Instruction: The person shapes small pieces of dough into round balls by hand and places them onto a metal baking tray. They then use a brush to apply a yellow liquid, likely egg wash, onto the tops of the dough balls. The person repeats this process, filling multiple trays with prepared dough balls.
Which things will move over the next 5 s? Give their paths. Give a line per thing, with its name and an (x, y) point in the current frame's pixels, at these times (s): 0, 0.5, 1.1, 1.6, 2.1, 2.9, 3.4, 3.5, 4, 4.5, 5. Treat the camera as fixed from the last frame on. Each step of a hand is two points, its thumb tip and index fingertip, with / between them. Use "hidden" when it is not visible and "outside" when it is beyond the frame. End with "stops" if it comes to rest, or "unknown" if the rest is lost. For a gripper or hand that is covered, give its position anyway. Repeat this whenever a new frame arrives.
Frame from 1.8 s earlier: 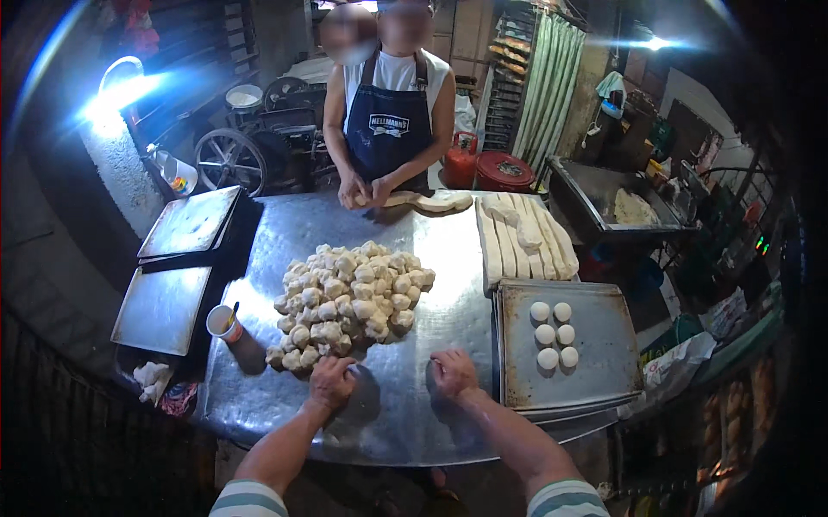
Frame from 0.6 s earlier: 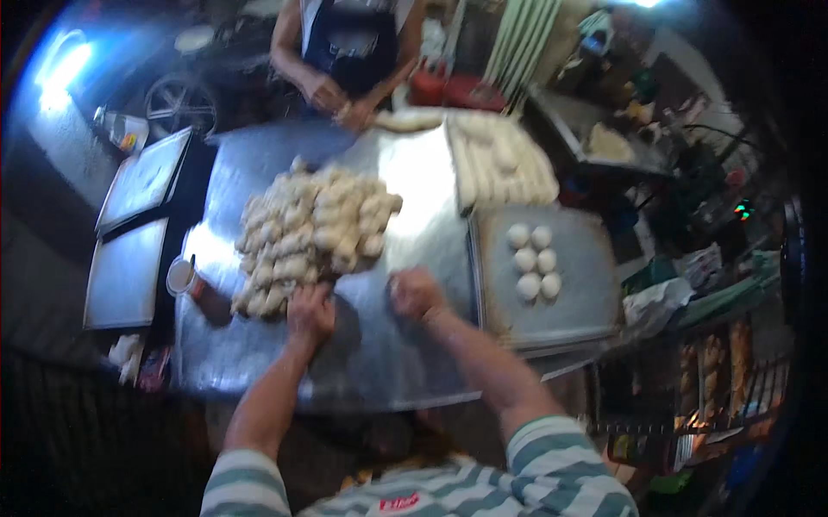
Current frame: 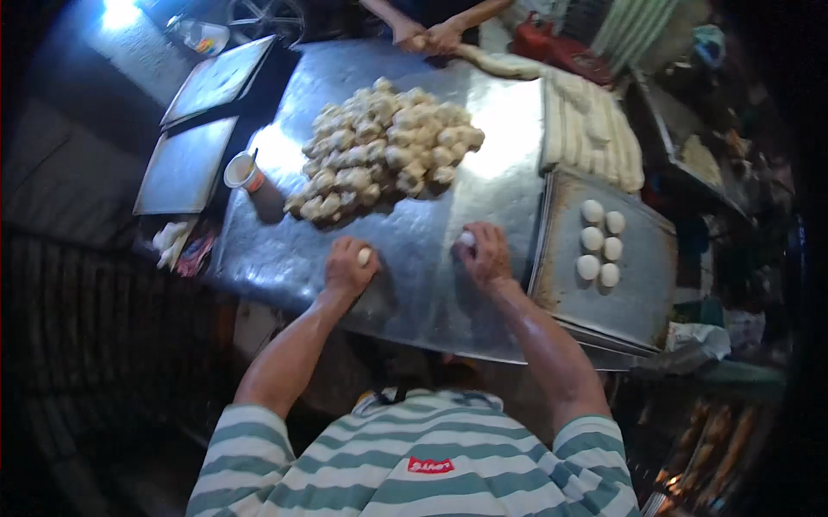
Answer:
dough ball: (365, 257) (373, 269) (370, 267) (367, 265) (376, 264) (376, 266) (376, 267) (375, 267) (405, 258) (438, 248) (630, 243)
dough ball: (467, 239) (469, 249) (468, 218) (474, 243) (455, 203) (467, 222) (474, 235) (469, 236) (474, 240) (531, 266) (637, 252)
left hand: (373, 253)/(365, 247) (379, 231)/(366, 202) (387, 232)/(370, 208) (373, 228)/(359, 207) (376, 226)/(363, 201) (379, 232)/(368, 204) (378, 227)/(361, 199) (379, 227)/(362, 199) (383, 227)/(364, 201) (443, 252)/(438, 230) (625, 243)/(626, 231)
right hand: (461, 243)/(467, 229) (463, 212)/(471, 208) (474, 188)/(483, 187) (476, 240)/(473, 228) (460, 216)/(455, 202) (470, 223)/(467, 216) (468, 203)/(464, 207) (468, 193)/(469, 196) (472, 189)/(481, 177) (536, 273)/(545, 255) (638, 254)/(643, 243)

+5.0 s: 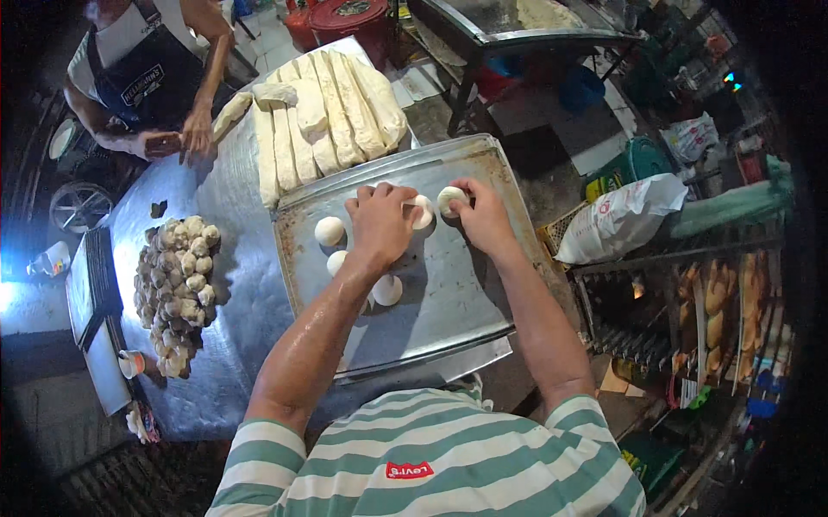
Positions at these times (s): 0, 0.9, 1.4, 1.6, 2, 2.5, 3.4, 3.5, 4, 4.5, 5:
dough ball: hidden (211, 267) (282, 294) (286, 337) hidden hidden hidden hidden hidden hidden hidden
left hand: (417, 211)/(412, 195) (134, 490)/(138, 465) (198, 316)/(189, 309) (206, 385)/(200, 377) (217, 361)/(215, 351) (212, 361)/(208, 347) (214, 370)/(213, 357) (232, 375)/(231, 361) (226, 360)/(223, 345) (221, 347)/(218, 332) (220, 356)/(215, 344)
right hand: (454, 203)/(457, 182) (204, 271)/(209, 255) (278, 277)/(278, 272) (281, 322)/(284, 321) (250, 329)/(250, 324) (266, 339)/(262, 334) (276, 344)/(270, 336) (270, 357)/(264, 351) (258, 342)/(251, 336) (264, 320)/(258, 313) (263, 330)/(258, 323)

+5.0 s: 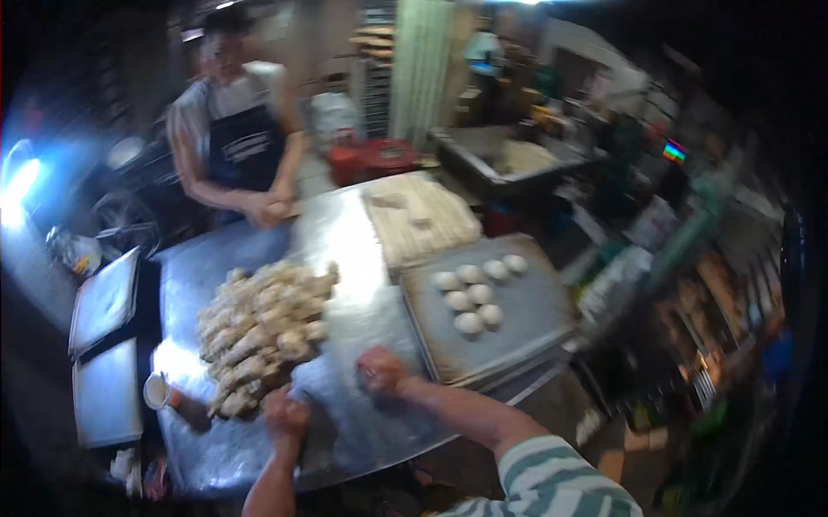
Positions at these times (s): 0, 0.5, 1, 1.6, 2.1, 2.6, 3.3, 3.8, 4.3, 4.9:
dough ball: hidden (281, 411) (309, 432) (318, 434) (317, 428) (384, 384) (510, 292) stops
dough ball: hidden (366, 366) (372, 382) (380, 383) (385, 379) (443, 356) (528, 287) (529, 288) (530, 281) (530, 281)
left hand: (296, 404)/(293, 390) (292, 407)/(281, 403) (294, 395)/(281, 380) (314, 400)/(296, 378) (313, 398)/(299, 383) (379, 395)/(371, 382) (493, 283)/(490, 269) (492, 299)/(494, 289) (301, 306)/(291, 298) (312, 421)/(316, 409)
right hand: (359, 376)/(356, 370) (358, 369)/(360, 357) (363, 384)/(367, 376) (365, 348)/(373, 347) (368, 338)/(372, 328) (448, 362)/(446, 344) (519, 276)/(517, 263) (538, 292)/(533, 280) (348, 328)/(343, 316) (354, 406)/(346, 394)

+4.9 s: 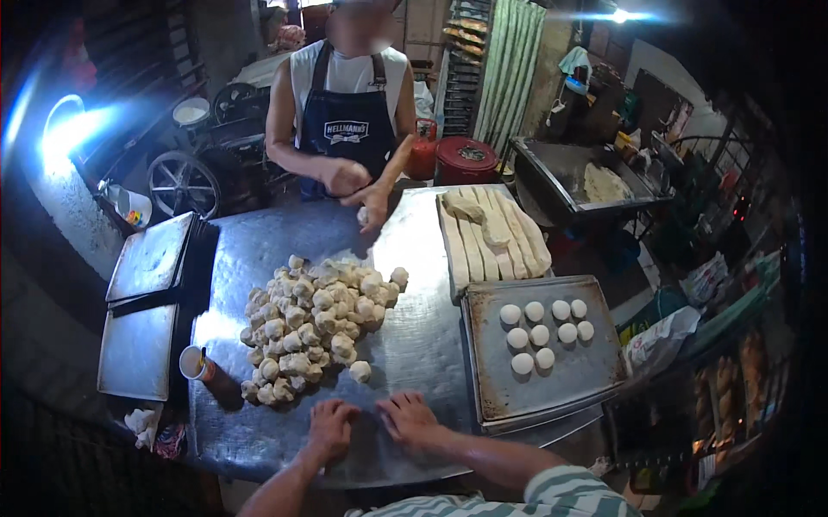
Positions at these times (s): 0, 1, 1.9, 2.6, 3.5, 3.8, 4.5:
dough ball: hidden hidden hidden hidden (322, 421) (337, 433) (344, 434)
left hand: (344, 423)/(350, 413) (329, 410)/(335, 401) (337, 409)/(342, 399) (346, 429)/(353, 416) (331, 409)/(320, 403) (336, 398)/(322, 379) (343, 397)/(327, 376)
right hand: (389, 418)/(383, 406) (398, 391)/(391, 379) (403, 393)/(398, 386) (401, 397)/(396, 389) (409, 399)/(410, 385) (413, 391)/(417, 392) (412, 359)/(417, 352)

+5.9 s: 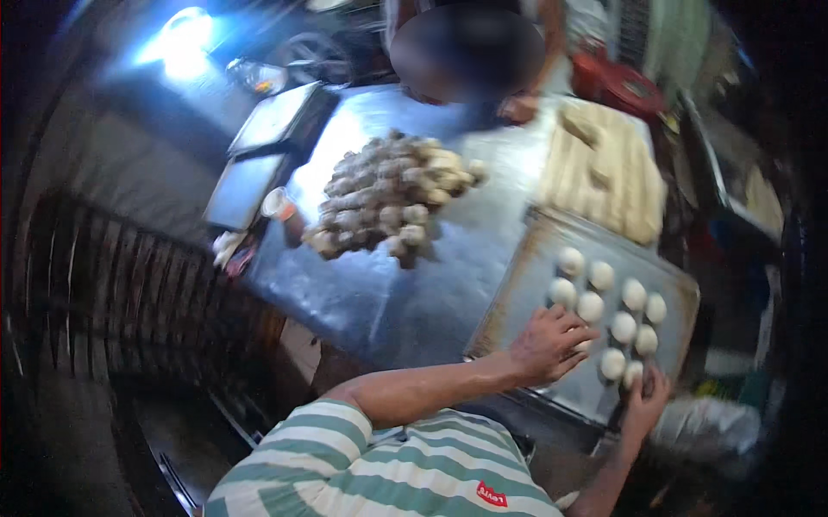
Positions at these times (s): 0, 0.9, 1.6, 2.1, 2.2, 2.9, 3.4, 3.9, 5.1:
metal baking tray: (589, 317) (589, 317) (589, 317) (589, 317) (589, 317) (589, 317) (589, 317) (589, 317) (601, 334)
plastic cup of egg wash: (278, 206) (323, 205) (548, 254) (540, 245) (523, 250) (451, 280) (442, 302) (352, 273) (280, 203)
yellow pastry brush: hidden (325, 202) (597, 290) (625, 298) (675, 335) (529, 337) (647, 370) (358, 286) hidden
left hand: (575, 355)/(590, 334) (342, 223)/(291, 187) (550, 286)/(546, 217) (537, 272)/(531, 203) (523, 282)/(515, 210) (454, 310)/(437, 239) (448, 330)/(414, 261) (370, 299)/(335, 250) (484, 290)/(483, 275)
right hand: (639, 378)/(647, 368) (396, 260)/(422, 229) (621, 289)/(609, 298) (652, 302)/(641, 310) (683, 331)/(676, 338) (562, 355)/(564, 353) (625, 377)/(629, 377) (412, 322)/(417, 287) (643, 441)/(643, 442)

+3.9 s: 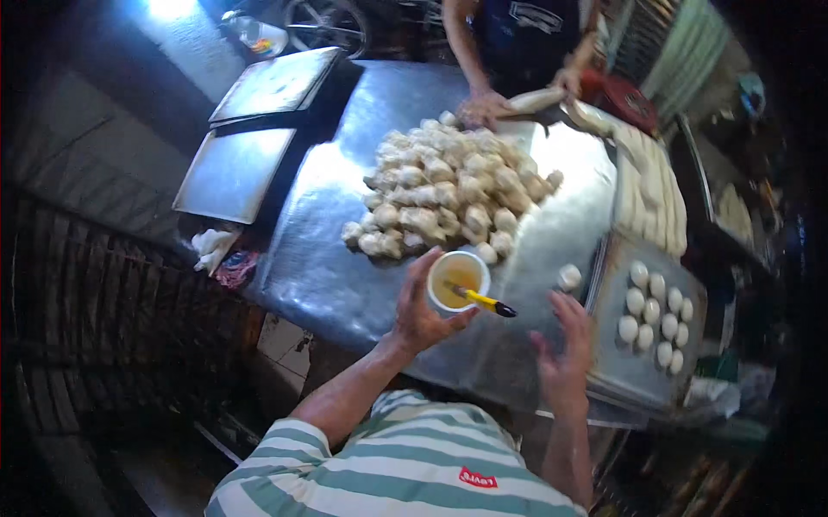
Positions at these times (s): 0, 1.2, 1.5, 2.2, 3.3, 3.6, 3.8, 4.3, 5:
metal baking tray: (647, 323) (651, 329) (630, 348) (218, 352) (62, 423) (51, 394) (48, 360) hidden hidden
plastic cup of egg wash: (458, 282) (312, 182) stops
yellow pastry brush: (480, 300) hidden hidden hidden (315, 165) stops
dough ball: hidden hidden hidden hidden hidden hidden hidden (499, 301) (508, 339)
left hand: (471, 311)/(432, 252) (559, 293)/(552, 278) (549, 329)/(544, 330) (248, 490)/(232, 469) (71, 423)/(70, 420) (58, 386)/(62, 384) (129, 352)/(128, 348) (421, 271)/(421, 258) (400, 326)/(410, 313)
right hand: (539, 335)/(555, 300) (673, 409)/(671, 411) (657, 395)/(649, 390) (466, 210)/(446, 206) (286, 370)/(284, 361) (337, 377)/(332, 366) (370, 384)/(370, 373) (492, 292)/(499, 285) (509, 326)/(508, 320)

